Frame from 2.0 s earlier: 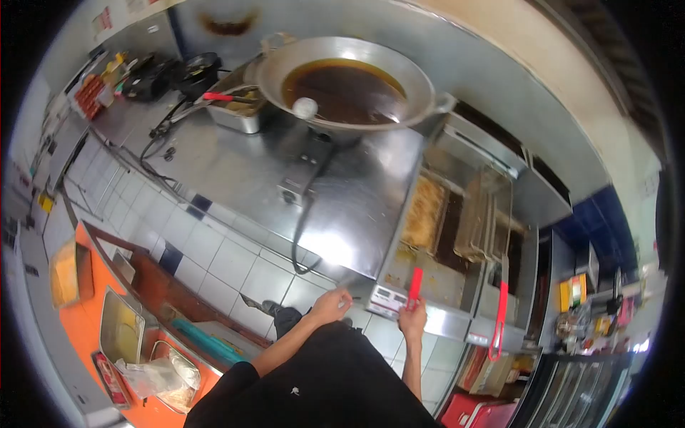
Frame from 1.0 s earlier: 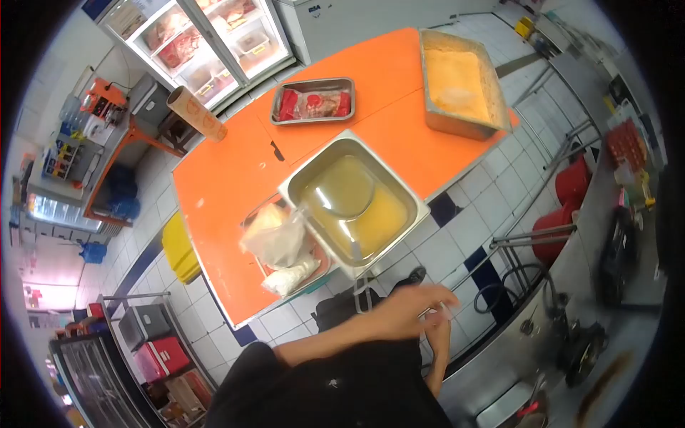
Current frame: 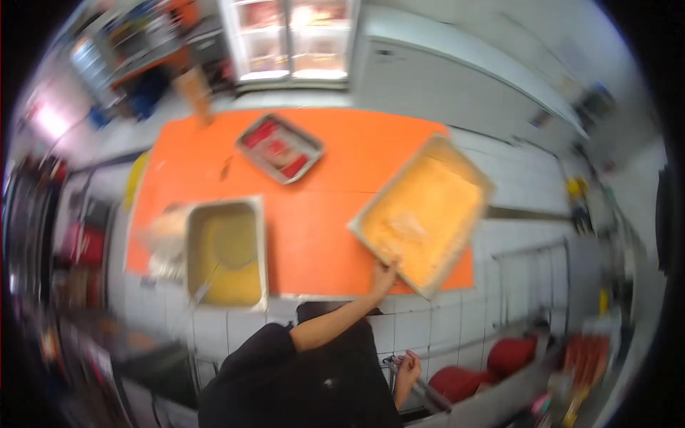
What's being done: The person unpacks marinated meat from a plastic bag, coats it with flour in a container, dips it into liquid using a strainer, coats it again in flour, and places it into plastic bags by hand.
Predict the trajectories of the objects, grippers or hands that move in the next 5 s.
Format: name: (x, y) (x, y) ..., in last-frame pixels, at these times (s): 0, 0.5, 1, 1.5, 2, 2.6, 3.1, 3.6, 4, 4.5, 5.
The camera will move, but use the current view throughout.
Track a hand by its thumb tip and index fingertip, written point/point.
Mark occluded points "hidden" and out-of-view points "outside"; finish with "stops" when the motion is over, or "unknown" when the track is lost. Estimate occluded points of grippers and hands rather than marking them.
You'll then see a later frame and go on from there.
large steel pan of orange flour: (424, 214) (424, 215) (424, 215) (424, 215) (424, 215) (424, 215) (426, 215) (417, 222) (409, 226) (421, 224) (419, 237)
shallow tray with plastic bags of powder: (166, 244) (166, 244) (172, 247) (164, 270) (124, 287) (326, 297) (305, 256) (305, 256) (305, 256) (291, 252) (296, 246)
left hand: (397, 257)/(395, 258) (186, 300)/(188, 293) (175, 276)/(178, 274) (168, 306)/(166, 296) (134, 334)/(128, 322) (322, 351)/(309, 333) (284, 316)/(284, 314) (222, 301)/(223, 300) (222, 302)/(225, 298) (289, 298)/(293, 293) (340, 259)/(335, 270)
right hand: (406, 355)/(405, 351) (416, 326)/(415, 324) (376, 347)/(378, 348) (358, 342)/(359, 340) (419, 325)/(417, 331) (464, 233)/(459, 233) (463, 231)/(461, 229) (448, 251)/(443, 254) (428, 263)/(423, 266) (485, 239)/(483, 240) (492, 239)/(487, 254)

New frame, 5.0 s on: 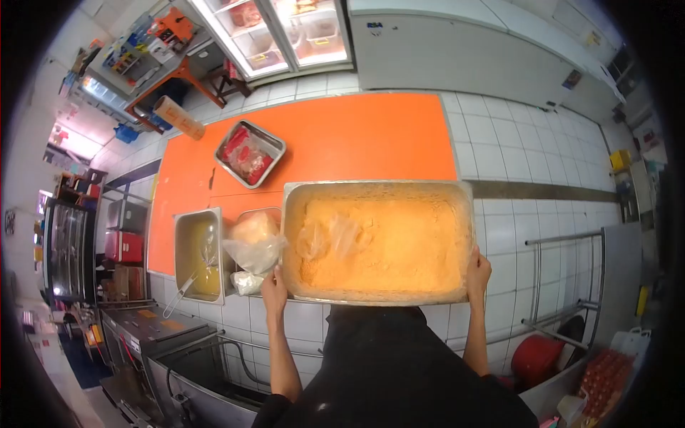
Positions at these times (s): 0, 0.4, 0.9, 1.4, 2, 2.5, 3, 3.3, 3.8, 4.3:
large steel pan of orange flour: (378, 242) (403, 256) (376, 265) (372, 275) (171, 261) (124, 262) (152, 256) (172, 253) (145, 251) (145, 251)
black-handled knife: (168, 225) (168, 225) (168, 225) (168, 225) (168, 225) (168, 225) (168, 225) (177, 222) (191, 216) (204, 212)
left hand: (277, 267)/(282, 276) (307, 250)/(305, 262) (279, 272)/(276, 289) (275, 280)/(273, 295) (120, 284)/(130, 290) (90, 281)/(93, 290) (120, 257)/(122, 264) (123, 252)/(127, 260) (144, 196)/(147, 193) (197, 210)/(200, 206)
right hand: (476, 246)/(472, 264) (501, 272)/(495, 290) (480, 282)/(473, 298) (478, 279)/(471, 294) (260, 277)/(273, 260) (143, 250)/(148, 261) (145, 277)/(152, 275) (156, 256)/(160, 254) (189, 279)/(194, 280) (196, 239)/(200, 239)

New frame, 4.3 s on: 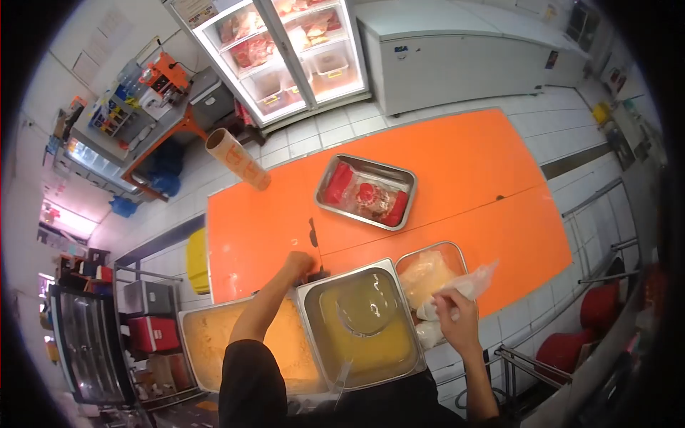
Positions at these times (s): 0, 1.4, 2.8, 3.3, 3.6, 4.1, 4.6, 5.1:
small rectangular steel tray: (366, 192) (358, 224) (339, 231) stops
red and clear plastic meat bag: (365, 196) (357, 241) (363, 246) (375, 234) (361, 215) (365, 224) (351, 263) (351, 263)
black-handled knife: (315, 275) (315, 285) (319, 235) (313, 249) stops
left hand: (303, 275)/(304, 269) (308, 306)/(305, 292) (310, 254)/(308, 245) (364, 249)/(363, 240) (376, 245)/(362, 229) (319, 298)/(315, 289) (246, 376)/(241, 374) (237, 370)/(239, 364)
right hand: (439, 298)/(438, 296) (319, 218)/(324, 214) (366, 237)/(384, 240) (375, 222)/(379, 231) (352, 210)/(358, 220) (358, 168)/(348, 170) (255, 336)/(264, 329) (229, 370)/(231, 367)

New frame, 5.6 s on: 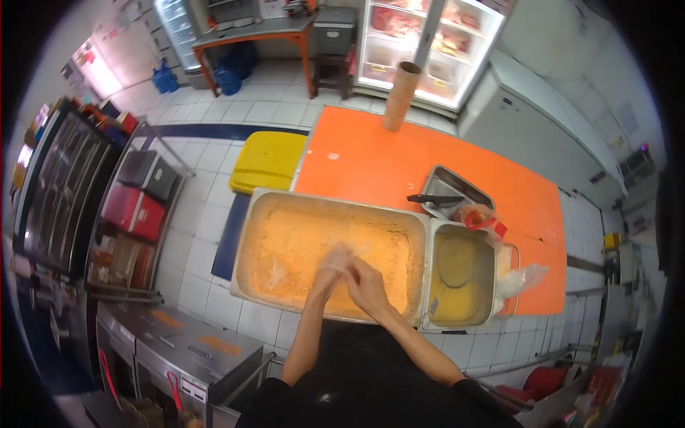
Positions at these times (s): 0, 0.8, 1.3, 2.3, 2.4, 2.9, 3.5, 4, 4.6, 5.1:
red and clear plastic meat bag: (479, 219) (479, 219) (486, 225) (481, 213) (481, 214) (484, 205) (429, 227) (364, 264) (395, 268) (392, 259)
marinated raw meat pieces: hidden hidden hidden (514, 307) (477, 308) (390, 271) (370, 271) (349, 271) (403, 268) (402, 260)
left hand: (341, 247)/(347, 242) (485, 221)/(478, 222) (491, 222)/(491, 221) (486, 276)/(493, 250) (454, 283)/(457, 256) (386, 270)/(383, 266) (373, 240)/(397, 227) (309, 261)/(327, 253) (406, 248)/(380, 254) (387, 255)/(372, 270)
right hand: (347, 271)/(349, 268) (484, 257)/(483, 259) (508, 311)/(505, 315) (500, 230)/(504, 231) (495, 214)/(505, 212) (507, 188)/(506, 206) (492, 208)/(483, 240) (408, 269)/(404, 284) (397, 287)/(402, 296) (401, 278)/(399, 285)

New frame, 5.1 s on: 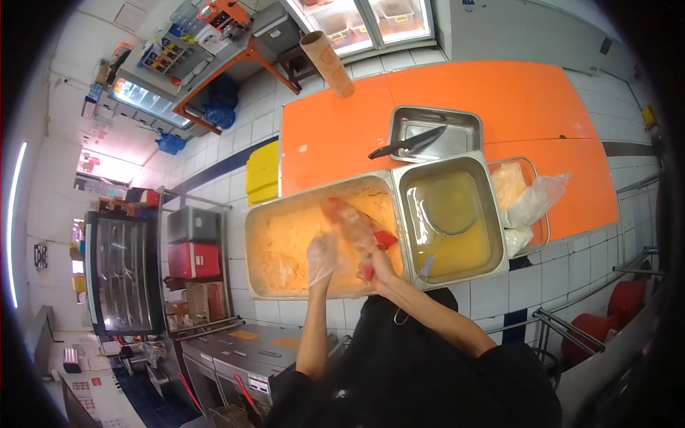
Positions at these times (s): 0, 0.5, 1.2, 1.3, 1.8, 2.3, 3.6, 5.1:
red and clear plastic meat bag: (354, 230) (361, 224) (325, 233) (325, 237) (393, 153) (448, 129) (425, 140) (425, 140)
marinated raw meat pieces: (355, 230) (357, 219) (331, 232) (336, 234) (360, 238) (332, 242) (311, 237) (311, 237)
left hand: (335, 231)/(332, 248) (349, 203)/(340, 213) (294, 232)/(291, 224) (290, 229)/(288, 221) (318, 206)/(320, 200) (355, 246)/(347, 240) (317, 264)/(315, 255) (317, 243)/(313, 233)
right hand: (364, 247)/(364, 254) (367, 242)/(365, 248) (351, 246)/(353, 261) (345, 249)/(349, 263) (434, 146)/(425, 150) (458, 132)/(467, 132) (270, 261)/(274, 259) (341, 229)/(339, 231)

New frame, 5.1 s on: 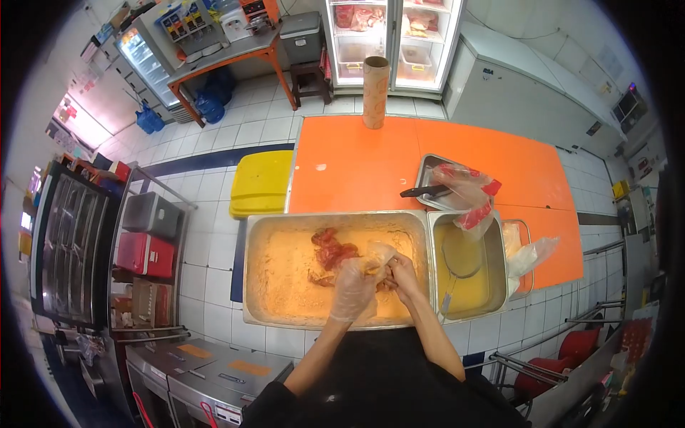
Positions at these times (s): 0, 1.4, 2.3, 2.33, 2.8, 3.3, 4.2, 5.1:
left hand: (375, 272)/(376, 260) (372, 264)/(372, 253) (367, 273)/(369, 266) (367, 274)/(369, 267) (379, 288)/(375, 282) (378, 274)/(377, 259) (360, 311)/(353, 309) (323, 246)/(315, 251)
right hand: (383, 260)/(377, 262) (388, 243)/(368, 237) (375, 230)/(356, 227) (372, 232)/(354, 229) (362, 231)/(350, 226) (385, 232)/(364, 230) (392, 299)/(396, 290) (375, 264)/(381, 266)

